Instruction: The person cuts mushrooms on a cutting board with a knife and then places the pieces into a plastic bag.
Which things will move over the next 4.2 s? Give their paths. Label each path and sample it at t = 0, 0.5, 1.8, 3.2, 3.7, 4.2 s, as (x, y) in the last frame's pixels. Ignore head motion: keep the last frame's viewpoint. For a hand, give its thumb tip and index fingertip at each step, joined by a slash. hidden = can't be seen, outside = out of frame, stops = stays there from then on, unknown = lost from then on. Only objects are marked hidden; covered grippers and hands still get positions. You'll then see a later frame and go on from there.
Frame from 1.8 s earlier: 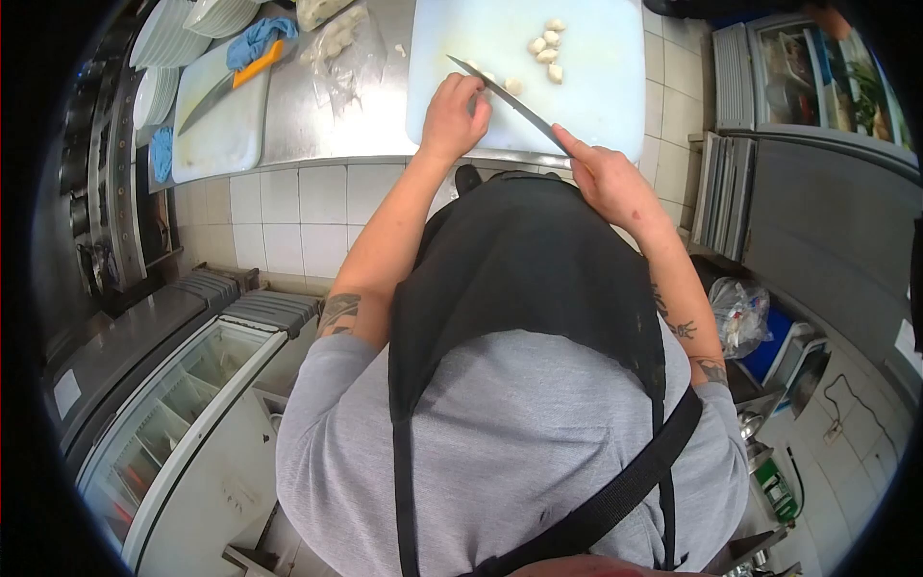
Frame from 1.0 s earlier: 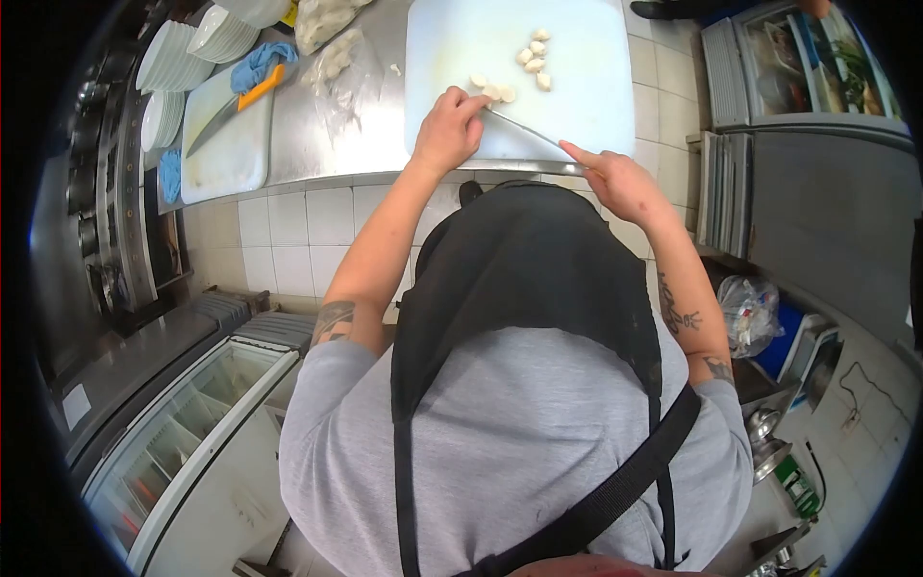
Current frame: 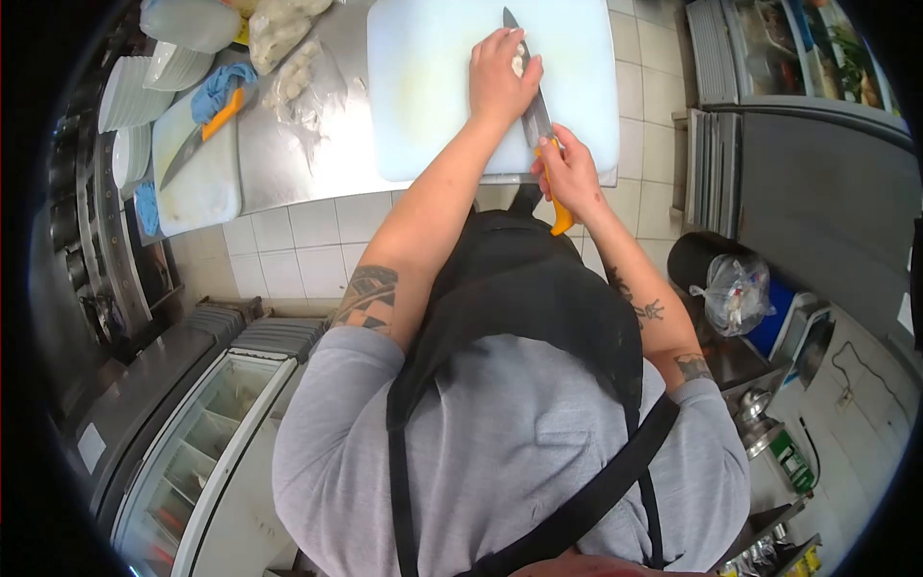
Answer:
chef's knife with orange handle: (537, 123) (511, 56) (557, 93) (562, 97) (570, 121) (564, 129)
small clear plastic bag: (303, 89) (303, 89) (283, 87) (365, 107) (362, 114) (362, 114)
bunch of white mushroom pieces: (518, 61) outside hidden hidden hidden hidden
small handful of white mushrooms: hidden hidden hidden (336, 52) (487, 62) (509, 83)
left hand: (539, 59)/(520, 32) outside (317, 91)/(294, 67) (352, 56)/(345, 49) (489, 69)/(489, 42) (510, 84)/(511, 76)
right hand: (539, 141)/(545, 126) (507, 63)/(508, 53) (567, 123)/(572, 105) (568, 125)/(574, 107) (581, 148)/(586, 134) (591, 183)/(577, 129)

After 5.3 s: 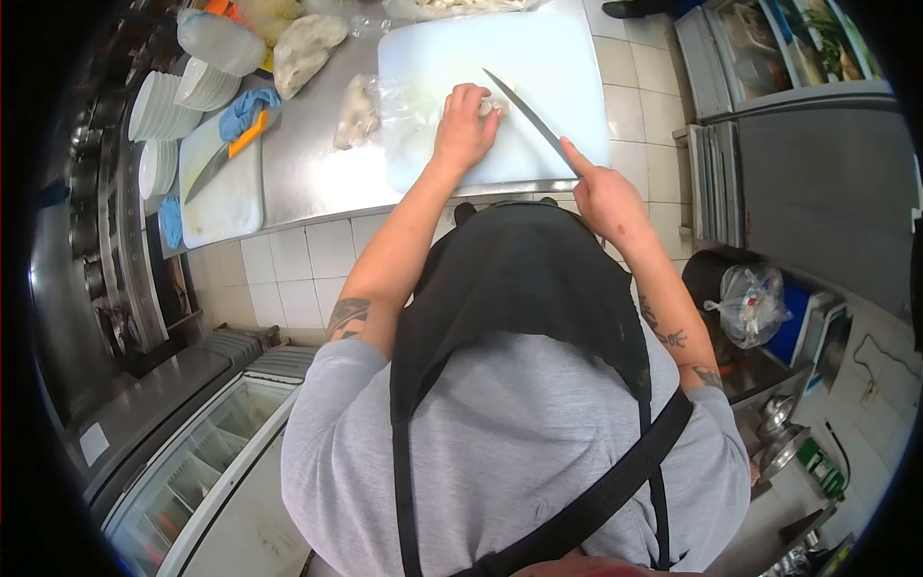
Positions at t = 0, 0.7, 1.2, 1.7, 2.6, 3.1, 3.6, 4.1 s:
chef's knife with orange handle: (554, 140) (539, 152) (539, 154) (627, 187) (608, 181) (546, 92) (522, 77) (543, 90)
small clear plastic bag: (375, 113) (375, 113) (375, 113) (375, 113) (375, 113) (380, 109) (418, 110) (412, 114)
small handful of white mushrooms: (490, 107) (483, 106) (497, 112) (508, 105) (411, 1) hidden hidden hidden
left hand: (494, 111)/(490, 95) (473, 111)/(474, 104) (473, 117)/(489, 106) (500, 101)/(498, 82) (426, 7)/outside (349, 104)/(349, 105) (441, 89)/(439, 84) (420, 106)/(420, 103)
right hand: (588, 186)/(564, 142) (578, 193)/(548, 151) (581, 200)/(549, 162) (653, 234)/(641, 189) (627, 219)/(618, 178) (567, 133)/(558, 108) (518, 103)/(510, 75) (466, 60)/(479, 58)

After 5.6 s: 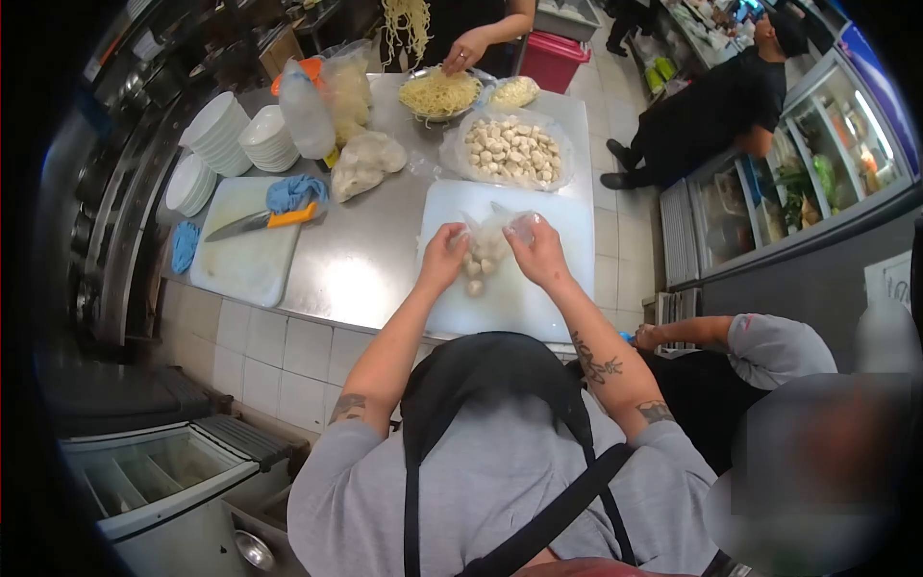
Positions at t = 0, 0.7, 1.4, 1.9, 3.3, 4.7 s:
chef's knife with orange handle: (550, 266) (550, 266) (550, 266) (550, 266) (550, 266) (582, 303)
small clear plastic bag: (489, 245) (550, 220) (627, 263) (698, 319) hidden hidden
single white mushroom: hidden (499, 197) (499, 197) (499, 197) (499, 197) (544, 269)
left hand: (465, 239)/(462, 227) (465, 271)/(443, 239) (587, 273)/(586, 266) (661, 300)/(664, 293) (586, 306)/(583, 296) (540, 274)/(540, 268)
right hand: (507, 232)/(514, 228) (586, 213)/(591, 208) (612, 302)/(612, 284) (691, 355)/(687, 352) (639, 341)/(637, 331) (590, 329)/(590, 296)

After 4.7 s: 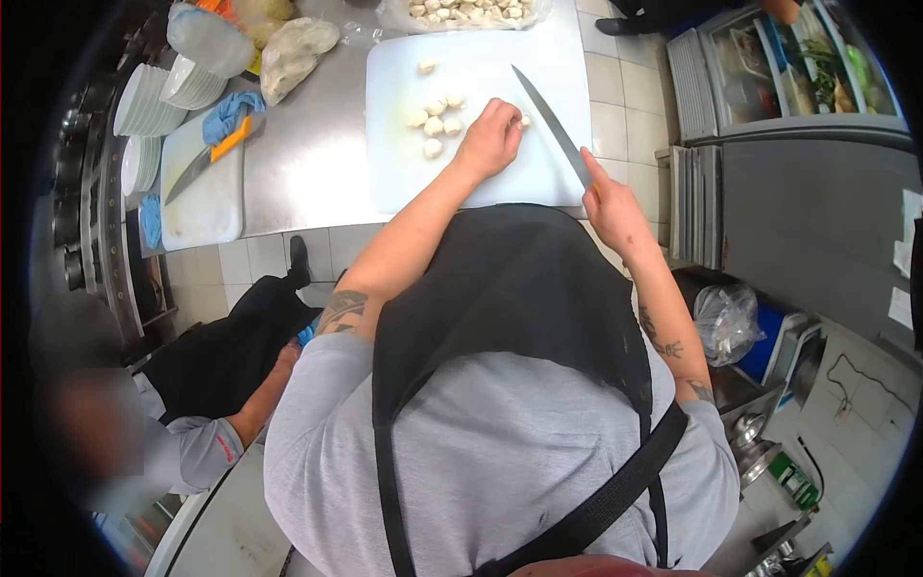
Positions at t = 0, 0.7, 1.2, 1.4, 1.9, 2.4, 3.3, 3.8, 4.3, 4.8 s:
chef's knife with orange handle: (574, 159) (573, 169) (570, 173) (575, 180) (599, 177) (583, 161) (581, 167) (580, 171) (604, 196) (595, 190)
single white mushroom: (427, 66) (427, 66) (427, 66) (427, 66) (429, 65) (531, 119) (530, 121) (538, 115) (513, 89) outside
left hand: (517, 126)/(516, 120) (516, 127)/(518, 121) (511, 130)/(529, 122) (508, 128)/(521, 125) (434, 69)/(424, 63) (533, 125)/(527, 116) (525, 122)/(530, 113) (526, 123)/(538, 116) (503, 98)/(513, 92) outside
right hand: (588, 192)/(584, 150) (606, 216)/(588, 175) (601, 215)/(580, 178) (610, 224)/(590, 186) (622, 214)/(613, 178) (603, 198)/(594, 159) (605, 210)/(594, 169) (606, 212)/(591, 175) (629, 232)/(616, 194) (620, 228)/(608, 191)

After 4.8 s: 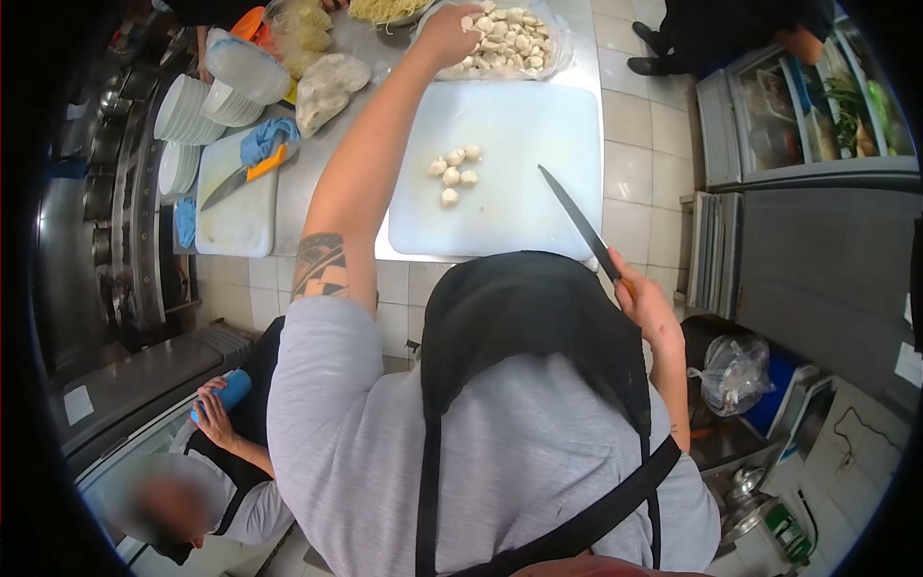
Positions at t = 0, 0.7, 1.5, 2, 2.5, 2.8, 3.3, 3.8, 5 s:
chef's knife with orange handle: (598, 248) (583, 214) (579, 223) (577, 211) (572, 211) (572, 211) (570, 209) (575, 218) (606, 253)
pair of white mushrooms: (470, 164) (534, 174) (537, 184) (534, 182) (535, 185) (532, 185) (535, 187) (548, 190) (475, 33)
left hand: (478, 33)/(479, 15) (533, 180)/(543, 158) (547, 192)/(538, 171) (537, 184)/(532, 168) (529, 173)/(531, 166) (528, 173)/(530, 166) (535, 184)/(543, 171) (540, 193)/(549, 189) (481, 41)/(478, 25)
right hand: (620, 287)/(611, 251) (600, 250)/(608, 245) (593, 255)/(602, 253) (593, 255)/(588, 209) (597, 257)/(578, 213) (600, 255)/(578, 210) (597, 254)/(575, 209) (601, 264)/(578, 222) (624, 303)/(619, 257)

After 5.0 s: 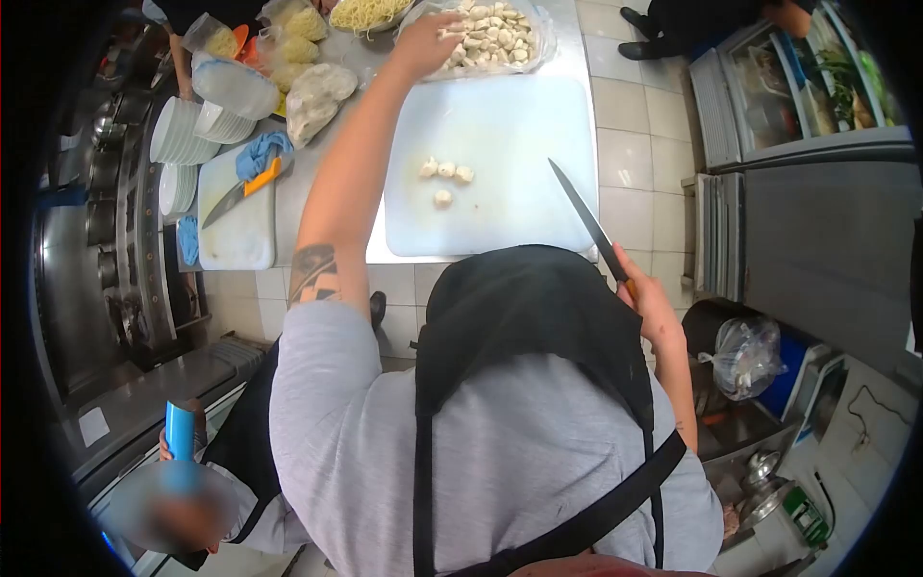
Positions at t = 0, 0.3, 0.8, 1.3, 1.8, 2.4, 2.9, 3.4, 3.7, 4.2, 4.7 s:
chef's knife with orange handle: (603, 242) (587, 230) (565, 211) (577, 206) (576, 212) (572, 216) (564, 215) (560, 220) (559, 220) (565, 219) (547, 216)
cluster of white mushrooms: (446, 177) (448, 174) (511, 171) (525, 163) (525, 160) (525, 163) (511, 173) stops
left hand: (461, 39)/(456, 24) (463, 183)/(442, 155) (515, 179)/(516, 160) (526, 168)/(526, 160) (527, 162)/(531, 154) (523, 164)/(525, 158) (508, 176)/(506, 166) (502, 171)/(506, 163) (503, 173)/(506, 164) (502, 173)/(501, 165) (488, 181)/(487, 172)
right hand: (625, 292)/(617, 246) (607, 265)/(600, 227) (582, 243)/(575, 204) (591, 246)/(588, 203) (599, 257)/(586, 212) (600, 258)/(581, 216) (595, 260)/(576, 219) (593, 262)/(570, 221) (592, 262)/(569, 220) (594, 255)/(573, 215) (588, 255)/(561, 218)

